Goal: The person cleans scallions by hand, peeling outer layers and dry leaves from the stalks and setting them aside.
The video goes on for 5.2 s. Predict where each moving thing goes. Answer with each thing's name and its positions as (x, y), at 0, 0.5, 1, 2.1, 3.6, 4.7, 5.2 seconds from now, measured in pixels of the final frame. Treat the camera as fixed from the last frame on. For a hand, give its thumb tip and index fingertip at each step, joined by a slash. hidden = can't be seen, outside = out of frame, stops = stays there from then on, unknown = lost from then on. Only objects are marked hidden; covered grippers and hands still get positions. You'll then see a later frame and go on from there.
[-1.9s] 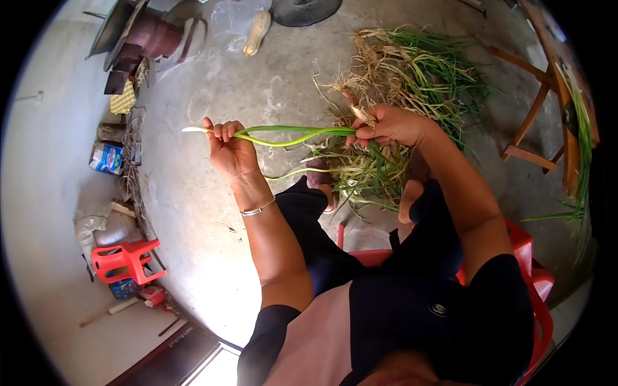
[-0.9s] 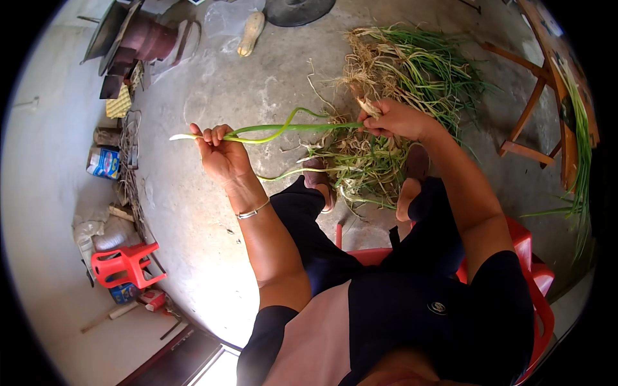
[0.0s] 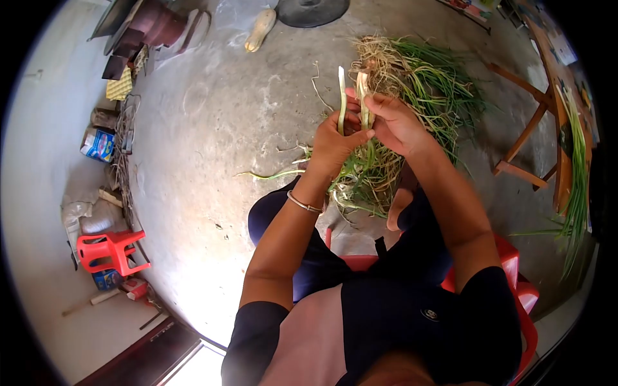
bunch of white-stemmed scallions: (342, 118) (340, 115) (330, 115) (329, 128) (329, 125) (323, 126) (287, 132)
left hand: (371, 129)/(363, 119) (360, 122)/(357, 118) (340, 117)/(345, 124) (350, 131)/(353, 126) (349, 128)/(348, 127) (345, 129)/(342, 133) (306, 131)/(309, 134)
right hand: (370, 95)/(348, 95) (370, 103)/(363, 95) (393, 90)/(389, 95) (395, 72)/(379, 62) (355, 121)/(353, 109) (362, 104)/(359, 101) (391, 83)/(392, 81)

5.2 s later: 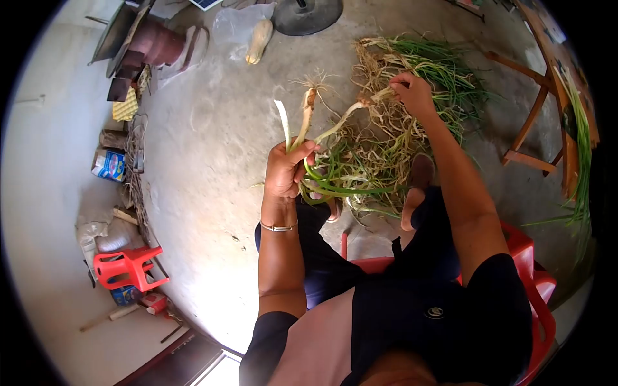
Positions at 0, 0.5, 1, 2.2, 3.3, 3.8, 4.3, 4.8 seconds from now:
bunch of white-stemmed scallions: (295, 145) (280, 142) (316, 136) (317, 137) (312, 136) (312, 137) (291, 136) (328, 131)
left hand: (312, 142)/(315, 144) (300, 136)/(302, 136) (338, 138)/(333, 135) (335, 133)/(334, 135) (330, 139)/(325, 142) (331, 137)/(328, 145) (309, 130)/(314, 134) (347, 131)/(348, 121)
right hand: (392, 85)/(392, 83) (359, 116)/(356, 108) (341, 123)/(341, 122) (367, 113)/(359, 99) (388, 121)/(379, 110) (372, 122)/(376, 122) (407, 72)/(403, 71) (342, 126)/(344, 127)

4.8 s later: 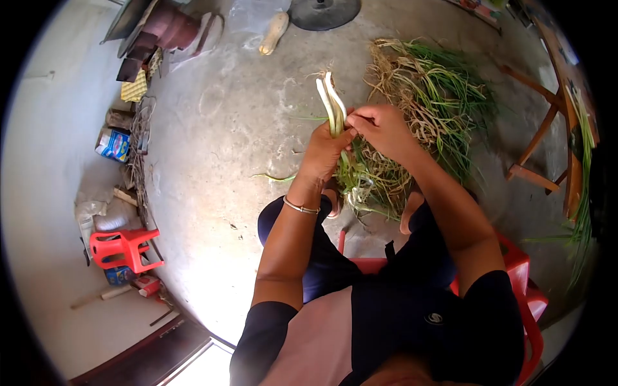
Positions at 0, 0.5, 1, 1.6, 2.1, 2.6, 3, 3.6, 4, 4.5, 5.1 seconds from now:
bunch of white-stemmed scallions: (337, 125) (348, 125) (291, 119) (340, 129) (337, 127) (338, 128) (312, 128) (317, 119) (296, 120) (266, 122) (252, 129)
left hand: (356, 127)/(357, 117) (370, 139)/(360, 118) (303, 108)/(310, 106) (366, 130)/(362, 125) (349, 129)/(357, 124) (355, 120)/(362, 127) (327, 117)/(336, 124) (308, 102)/(322, 104) (260, 106)/(274, 108) (212, 131)/(221, 131) (209, 135)/(218, 133)
right hand: (352, 121)/(352, 123) (356, 116)/(353, 120) (398, 82)/(395, 86) (359, 111)/(360, 112) (378, 101)/(377, 96) (382, 99)/(384, 96) (413, 83)/(411, 81) (354, 129)/(352, 139) (361, 119)/(358, 135) (409, 101)/(405, 113) (450, 92)/(442, 93)

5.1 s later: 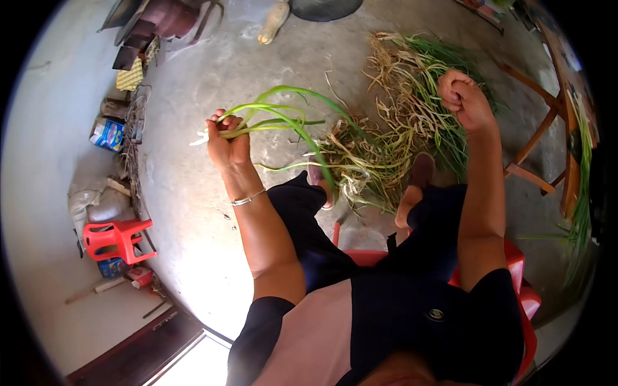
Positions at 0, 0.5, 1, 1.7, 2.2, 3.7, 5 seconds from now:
bunch of white-stemmed scallions: (249, 116) (315, 113) (396, 103) (590, 155) hidden hidden hidden
bunch of brown-skinned rooted scallions: hidden hidden hidden hidden hidden (432, 75) (317, 95)
left hand: (205, 121)/(214, 119) (295, 85)/(312, 88) (370, 119)/(393, 88) (395, 125)/(399, 116) (388, 118)/(394, 111) (344, 104)/(348, 95) (329, 93)/(331, 93)
right hand: (453, 86)/(445, 86) (346, 138)/(345, 89) (410, 127)/(411, 105) unknown

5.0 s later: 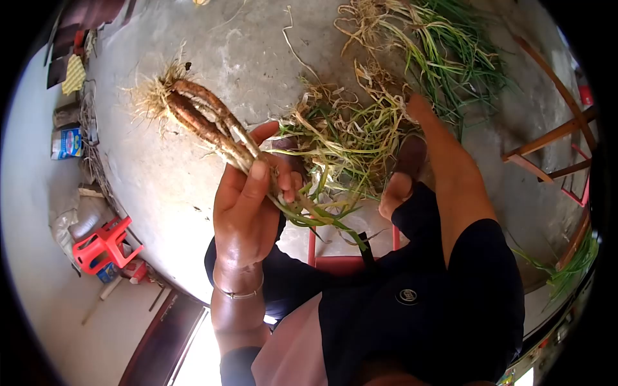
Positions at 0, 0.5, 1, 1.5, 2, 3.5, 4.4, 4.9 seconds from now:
bunch of brown-skinned rooted scallions: (241, 154) (249, 183) (265, 174) (293, 174) (276, 165) (276, 191) (300, 190) (293, 189)
single long scallion: hidden (410, 56) (341, 178) (365, 155) (331, 161) (344, 177) (351, 194) (349, 183)
left hand: (258, 160)/(272, 126) (291, 188)/(286, 160) (323, 183)/(319, 146) (351, 184)/(346, 165) (325, 177)/(326, 165) (336, 217)/(328, 177) (349, 210)/(347, 186) (342, 201)/(341, 200)
right hand: (409, 111)/(413, 113) (414, 70)/(418, 48) (346, 193)/(361, 187) (355, 168)/(350, 136) (434, 114)/(421, 101) (465, 90)/(466, 75) (377, 173)/(379, 158) (407, 137)/(407, 125)

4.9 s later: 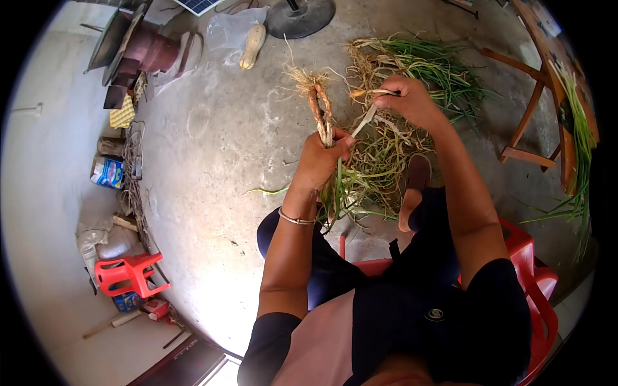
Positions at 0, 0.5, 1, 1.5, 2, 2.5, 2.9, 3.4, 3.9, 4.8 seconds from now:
bunch of brown-skinned rooted scallions: (325, 135) (315, 141) (314, 141) (326, 138) (329, 134) (326, 141) (322, 138) (327, 130) (307, 128) (323, 131)
single long scallion: (355, 132) (349, 142) (343, 137) (347, 145) (346, 137) (347, 139) (338, 158) (355, 143) (343, 127) (359, 115)
left hand: (352, 138)/(352, 143) (343, 148)/(343, 152) (339, 144)/(338, 148) (351, 139)/(353, 144) (349, 136)/(352, 144) (347, 143)/(351, 150) (346, 144)/(353, 146) (356, 131)/(360, 135) (336, 122)/(340, 123) (360, 142)/(358, 136)
right hand: (378, 102)/(378, 99) (394, 80)/(397, 77) (369, 120)/(362, 108) (359, 130)/(360, 124) (357, 122)/(362, 119) (376, 110)/(368, 99) (370, 133)/(358, 126) (375, 83)/(371, 84) (344, 133)/(342, 131) (372, 90)/(359, 99)

